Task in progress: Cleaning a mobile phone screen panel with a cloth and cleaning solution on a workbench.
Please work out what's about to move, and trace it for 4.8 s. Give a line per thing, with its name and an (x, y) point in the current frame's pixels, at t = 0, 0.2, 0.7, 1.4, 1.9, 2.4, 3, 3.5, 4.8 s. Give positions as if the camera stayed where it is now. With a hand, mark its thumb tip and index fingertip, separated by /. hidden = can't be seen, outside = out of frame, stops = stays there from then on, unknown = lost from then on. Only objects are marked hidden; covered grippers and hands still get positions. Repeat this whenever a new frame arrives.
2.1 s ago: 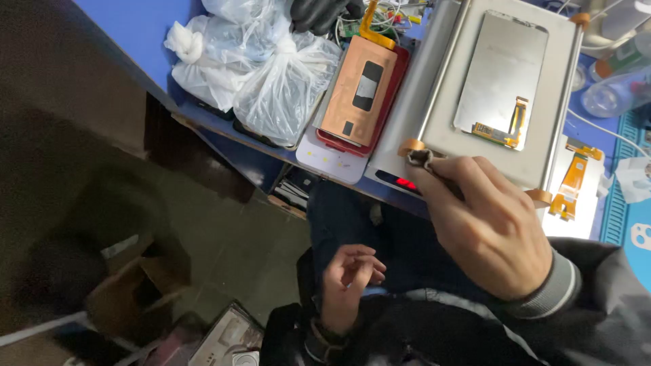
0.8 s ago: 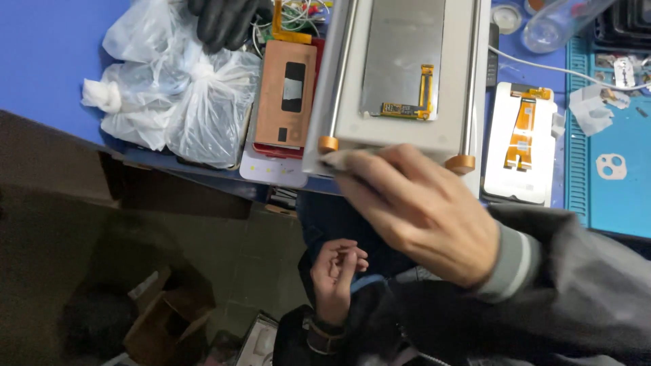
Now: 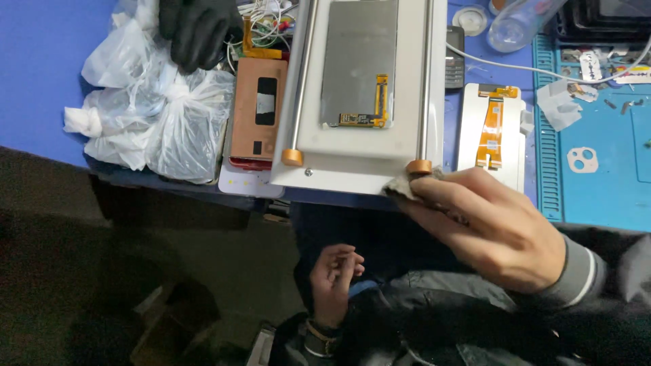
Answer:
gray frayed cloth: (405, 188) (466, 232) (433, 136) (436, 2) (517, 42) (507, 138) (496, 239) (469, 214) (454, 232)
left hand: (347, 256)/(352, 251) (340, 255)/(343, 248) (359, 253)/(358, 250) (356, 240)/(346, 227) (353, 240)/(355, 235) (409, 245)/(425, 241) (451, 254)/(454, 242) (450, 218)/(434, 171) (416, 287)/(406, 251)
right hand: (439, 221)/(408, 197) (502, 250)/(477, 246) (469, 169)/(433, 148) (446, 10)/(436, 12) (542, 48)/(509, 34) (523, 244)/(483, 246) (540, 225)/(515, 211) (517, 184)/(511, 181) (491, 211)/(495, 164)

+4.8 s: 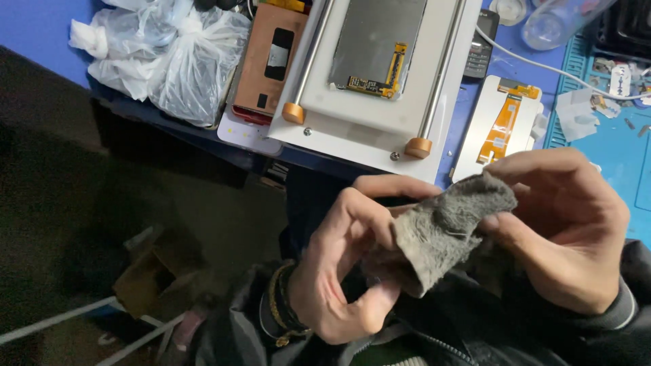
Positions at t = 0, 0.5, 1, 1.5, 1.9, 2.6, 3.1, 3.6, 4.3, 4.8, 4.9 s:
gray frayed cloth: (442, 232) (435, 234) (466, 218) (449, 219) (440, 231) (456, 212) (439, 212) (425, 251) (440, 203) (444, 218) (446, 217)
left hand: (390, 279)/(387, 242) (420, 264)/(403, 251) (411, 239)/(409, 214) (372, 194)/(360, 200) (409, 205)/(397, 205) (434, 218)/(431, 184) (377, 201)/(392, 197) (381, 197)/(392, 189) (400, 233)/(368, 188) (395, 240)/(404, 199) (390, 230)/(407, 199)
right hand: (487, 219)/(504, 171) (506, 224)/(506, 204) (526, 188)/(549, 183) (555, 244)/(567, 232) (499, 258)/(516, 277) (473, 215)/(502, 191) (478, 221)/(510, 205) (480, 274)/(414, 199) (512, 245)/(490, 188) (524, 249)/(550, 183) (517, 250)/(552, 188)

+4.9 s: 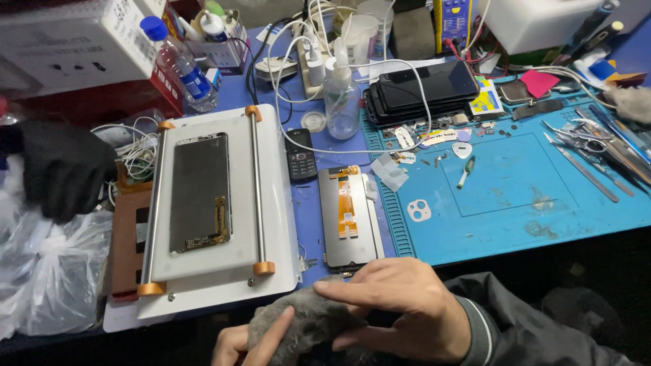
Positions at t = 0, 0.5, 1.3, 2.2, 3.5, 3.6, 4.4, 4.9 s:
gray frayed cloth: (303, 325) (325, 347) (324, 345) (321, 341) (258, 359) outside (290, 355) (279, 331)
clear spray bottle: (342, 99) (342, 99) (342, 99) (342, 99) (383, 359) (384, 354) (394, 202) (343, 102)
left hand: (292, 346)/(287, 313) (300, 364)/(316, 326) outside/(295, 327) (337, 348)/(332, 360) (218, 341)/outside (212, 346)/outside (242, 345)/outside (234, 323)/outside
right hand: (330, 345)/(321, 288) (341, 348)/(377, 317) outside/(353, 352) (333, 330)/(309, 282) outside/(329, 321) outside/(345, 342) (387, 149)/(368, 133) (338, 65)/(335, 47)

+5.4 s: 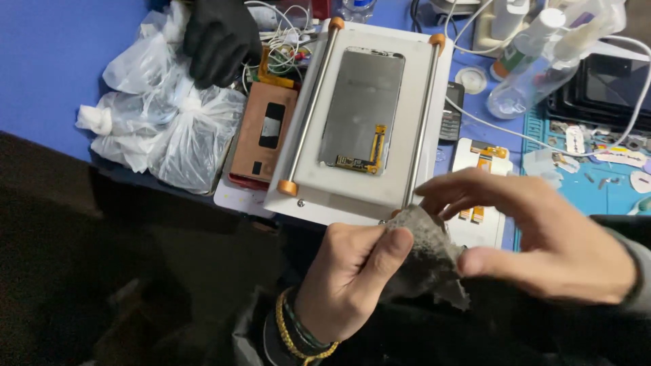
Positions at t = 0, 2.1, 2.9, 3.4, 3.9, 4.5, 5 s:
gray frayed cloth: (422, 256) hidden (563, 206) (423, 140) (375, 103) (367, 124) (362, 110)
right hand: (469, 253)/(434, 194) (554, 235)/(543, 249) (545, 233)/(512, 227) (423, 151)/(405, 126) (392, 107)/(387, 102) (385, 137)/(376, 121) (361, 123)/(370, 117)

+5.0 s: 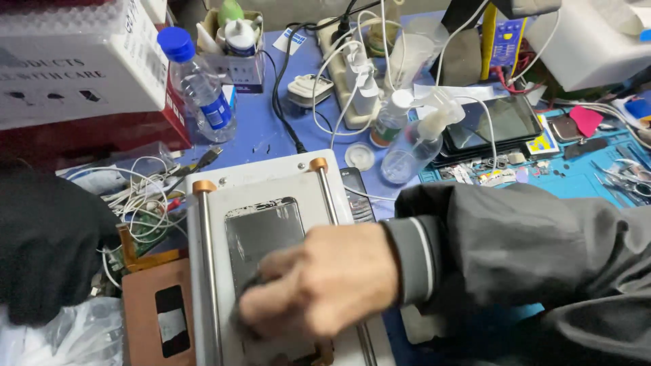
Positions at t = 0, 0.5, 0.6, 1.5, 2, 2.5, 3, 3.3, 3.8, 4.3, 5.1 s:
gray frayed cloth: (252, 303) (252, 262) (243, 310) (289, 278) (299, 275) (283, 292) (248, 298) (252, 299) (240, 297) (243, 261) (289, 278)
right hand: (258, 325)/(266, 305) (259, 287)/(268, 284) (266, 327)/(270, 316) (309, 281)/(299, 272) (324, 280)/(312, 271) (308, 292)/(303, 286) (277, 302)/(268, 296) (275, 312)/(269, 297) (264, 305)/(252, 297) (271, 293)/(263, 284) (324, 299)/(306, 286)

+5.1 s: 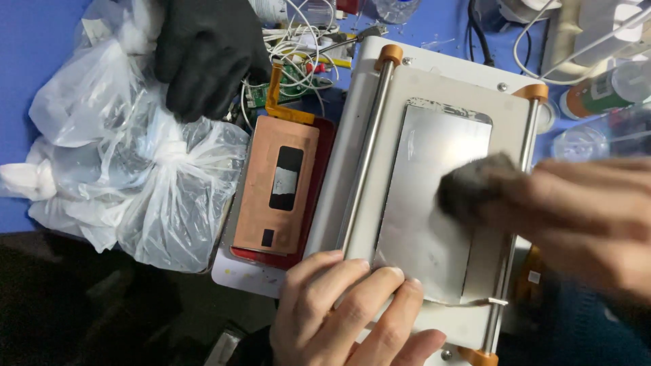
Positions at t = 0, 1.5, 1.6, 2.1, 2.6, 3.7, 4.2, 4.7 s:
gray frayed cloth: (473, 189) (420, 153) (435, 169) (430, 168) (427, 110) (429, 172) (433, 148) (428, 251)
left hand: (440, 347)/(419, 284) (446, 347)/(424, 286) (444, 349)/(424, 287) (444, 354)/(424, 288) (444, 357)/(427, 291) (432, 365)/(421, 305) outside/(416, 315) outside/(422, 320)
right hand: (517, 232)/(489, 208) (438, 192)/(429, 168) (473, 202)/(454, 184) (469, 202)/(449, 184) (441, 135)/(434, 128) (454, 211)/(429, 203) (471, 176)/(437, 172) (475, 270)/(455, 258)

